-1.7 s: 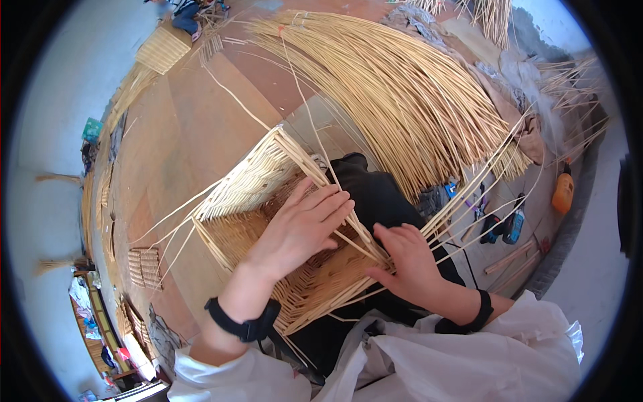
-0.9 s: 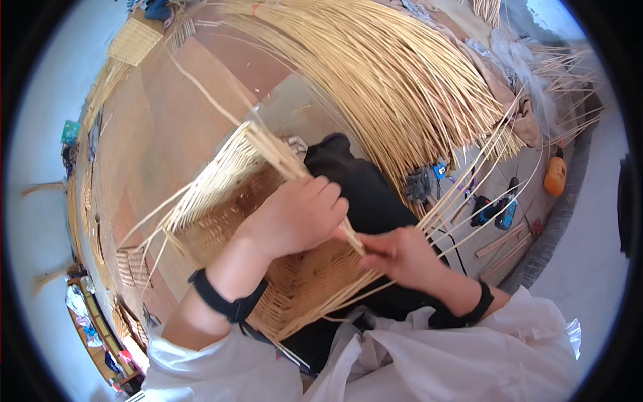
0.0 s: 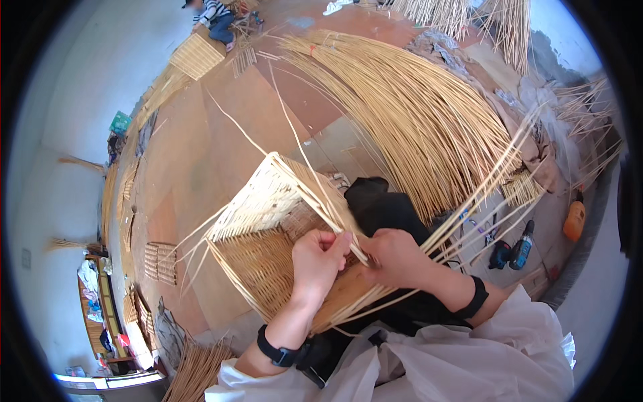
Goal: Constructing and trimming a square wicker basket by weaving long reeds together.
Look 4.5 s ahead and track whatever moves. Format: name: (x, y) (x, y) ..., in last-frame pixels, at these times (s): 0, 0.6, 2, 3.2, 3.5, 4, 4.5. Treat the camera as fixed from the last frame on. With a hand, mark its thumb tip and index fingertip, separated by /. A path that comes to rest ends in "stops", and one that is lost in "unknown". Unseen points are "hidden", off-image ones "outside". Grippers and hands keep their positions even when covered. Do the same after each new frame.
square wicker basket: (286, 241) (299, 242) (300, 248) (308, 237) (308, 236) (307, 235) (302, 237)
long wicker reed: hidden (469, 205) (377, 240) (273, 170) (309, 213) (241, 239) (304, 324)
left hand: (346, 232)/(340, 243) (376, 292)/(366, 281) (383, 297)/(359, 294) (342, 242)/(338, 233) (334, 232)/(327, 228) (323, 229)/(308, 226) (349, 269)/(336, 244)
right hand: (361, 268)/(368, 253) (425, 254)/(421, 256) (377, 238)/(381, 243) (373, 263)/(360, 239) (370, 264)/(357, 238) stops

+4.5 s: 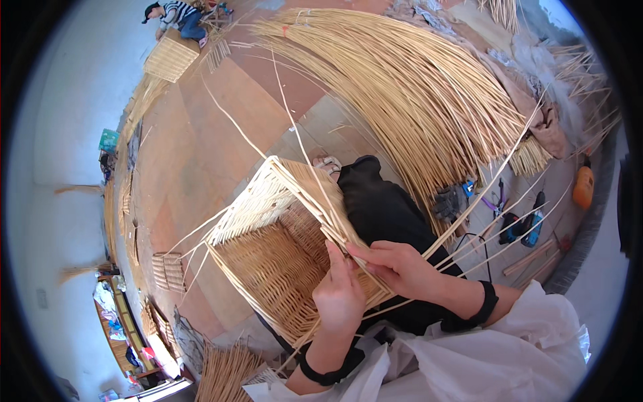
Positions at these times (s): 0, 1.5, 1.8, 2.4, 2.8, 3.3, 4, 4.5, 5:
long wicker reed: (306, 338) (227, 246) (227, 246) (229, 245) (224, 245) (217, 247) (219, 252) (221, 241) (221, 241)
long wicker reed: hidden hidden hidden hidden hidden hidden (473, 200) (467, 206) (466, 219)
left hand: (348, 273)/(330, 249) (340, 255)/(330, 247) (337, 257)/(328, 242) (336, 261)/(335, 247) (333, 256)/(338, 240) (347, 239)/(338, 231) (349, 247)/(328, 233) (393, 294)/(375, 288) (394, 293)/(377, 287)
right hand: (370, 268)/(348, 244) (360, 270)/(360, 262) (359, 279)/(351, 262) (368, 273)/(349, 245) (367, 272)/(352, 242) (360, 262)/(361, 245) (384, 278)/(358, 261) (438, 258)/(428, 249) (431, 253)/(430, 251)

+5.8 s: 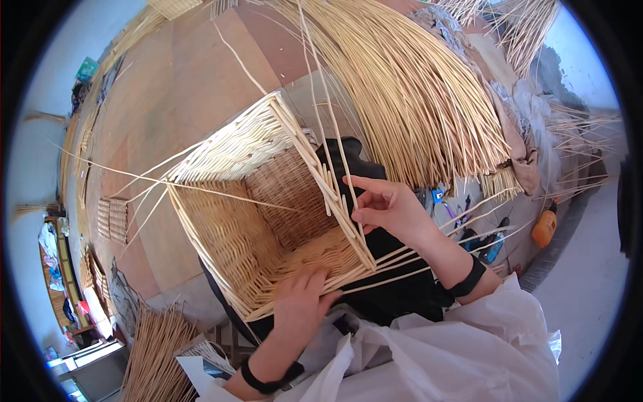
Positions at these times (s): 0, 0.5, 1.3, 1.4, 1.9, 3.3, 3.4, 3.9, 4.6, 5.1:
purple-handled shears: (459, 214) (459, 214) (459, 214) (459, 214) (459, 214) (455, 222) (454, 222) (494, 274) (508, 282) (354, 142)
long wicker reed: (337, 131) (344, 128) (243, 90) (241, 85) (247, 86) hidden hidden (232, 81) (199, 99) (209, 84)
left hand: (338, 287)/(326, 268) (316, 302)/(316, 283) (293, 184)/(300, 165) (295, 185)/(297, 167) (297, 184)/(292, 165) (273, 185)/(265, 167) (283, 182)/(273, 158) (301, 147)/(273, 126) (273, 127)/(258, 117) (274, 121)/(263, 108)
right hand: (355, 216)/(346, 179) (363, 232)/(353, 191) (355, 249)/(333, 204) (354, 247)/(330, 202) (351, 247)/(322, 206) (448, 229)/(447, 229) (449, 235)/(449, 235) (489, 294)/(493, 286) (513, 301)/(479, 282) (375, 163)/(380, 123)

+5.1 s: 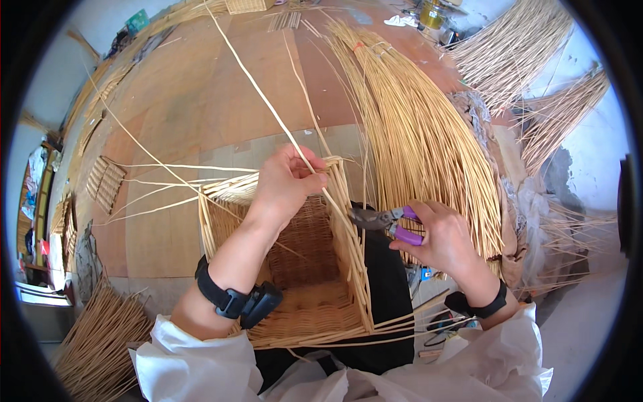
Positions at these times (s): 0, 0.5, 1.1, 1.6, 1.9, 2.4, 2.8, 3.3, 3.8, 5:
square wicker basket: (286, 256) (286, 256) (286, 256) (286, 256) (286, 256) (286, 256) (288, 255) (279, 269) (296, 247) (280, 257)
purple-handled shears: (387, 221) (398, 213) (381, 205) (388, 204) (385, 205) (433, 236) hidden hidden hidden (403, 239)
long wicker reed: (176, 176) (176, 176) (176, 176) (176, 176) (176, 176) (176, 176) (159, 229) (134, 351) hidden hidden
long wicker reed: (273, 113) (254, 125) (329, 102) (321, 97) (305, 99) (232, 140) (51, 201) (122, 365) hidden hidden
long wicker reed: (365, 151) (365, 151) (365, 151) (309, 84) (288, 91) (261, 129) (44, 178) (127, 355) hidden hidden
left hand: (324, 178)/(317, 161) (294, 149)/(287, 139) (343, 138)/(348, 125) (334, 143)/(339, 131) (320, 134)/(324, 125) (259, 216)/(269, 213) (133, 238)/(113, 173) (153, 383)/(155, 373) outside (359, 344)/(357, 341)
right hand: (399, 245)/(414, 211) (388, 238)/(398, 225) (361, 236)/(362, 229) (384, 216)/(401, 203) (388, 214)/(402, 205) (439, 213)/(447, 200) (321, 337)/(311, 308) (271, 374)/(258, 362) (327, 352)/(316, 343) (379, 266)/(376, 250)

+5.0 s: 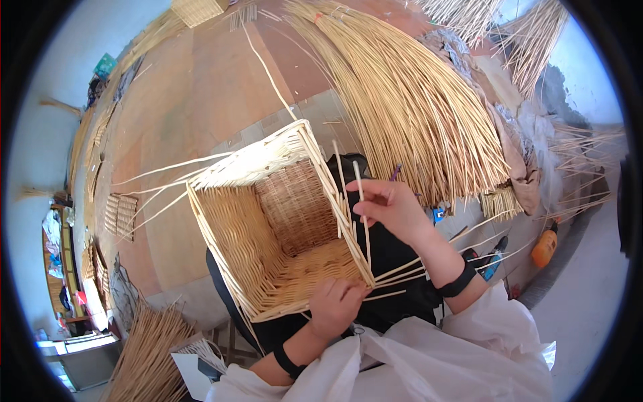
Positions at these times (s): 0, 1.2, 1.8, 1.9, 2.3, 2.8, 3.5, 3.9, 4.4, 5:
square wicker basket: (278, 223) (276, 214) (271, 214) (271, 213) (271, 214) (269, 210) (269, 204) (269, 203) (272, 204) (276, 207)
left hand: (366, 291)/(361, 287) (322, 198)/(321, 180) (311, 212)/(310, 197) (312, 213)/(310, 200) (318, 214)/(313, 200) (315, 207)/(313, 193) (320, 193)/(312, 179) (328, 196)/(318, 178) (340, 194)/(327, 175) (342, 179)/(334, 171)
right hand: (362, 204)/(357, 190) (333, 220)/(330, 212) (329, 235)/(321, 215) (330, 234)/(322, 210) (334, 236)/(326, 201) (332, 231)/(323, 195) (328, 217)/(328, 190) (339, 216)/(337, 192) (346, 212)/(346, 191) (341, 263)/(356, 214)

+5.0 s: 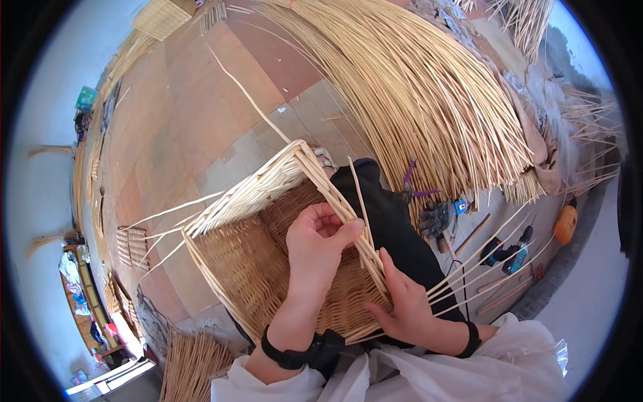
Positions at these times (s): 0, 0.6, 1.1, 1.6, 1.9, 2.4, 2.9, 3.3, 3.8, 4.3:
square wicker basket: (286, 246) (275, 262) (287, 262) (286, 270) (289, 269) (280, 284) (271, 298) (276, 284) (281, 286) (317, 260)
left hand: (357, 223)/(346, 210) (345, 240)/(330, 225) (358, 338)/(346, 309) (378, 332)/(365, 312) (384, 326)/(382, 322) (387, 326)/(388, 322) (280, 248)/(286, 227) (293, 243)/(286, 238) (302, 243)/(297, 231) (290, 247)/(289, 230)
right hand: (366, 309)/(378, 256) (377, 301)/(364, 262) (381, 300)/(378, 257) (342, 222)/(336, 213) (351, 239)/(348, 233) (338, 261)/(324, 249) (348, 269)/(323, 241) (345, 272)/(320, 246) (321, 261)/(320, 250) (393, 332)/(389, 321)

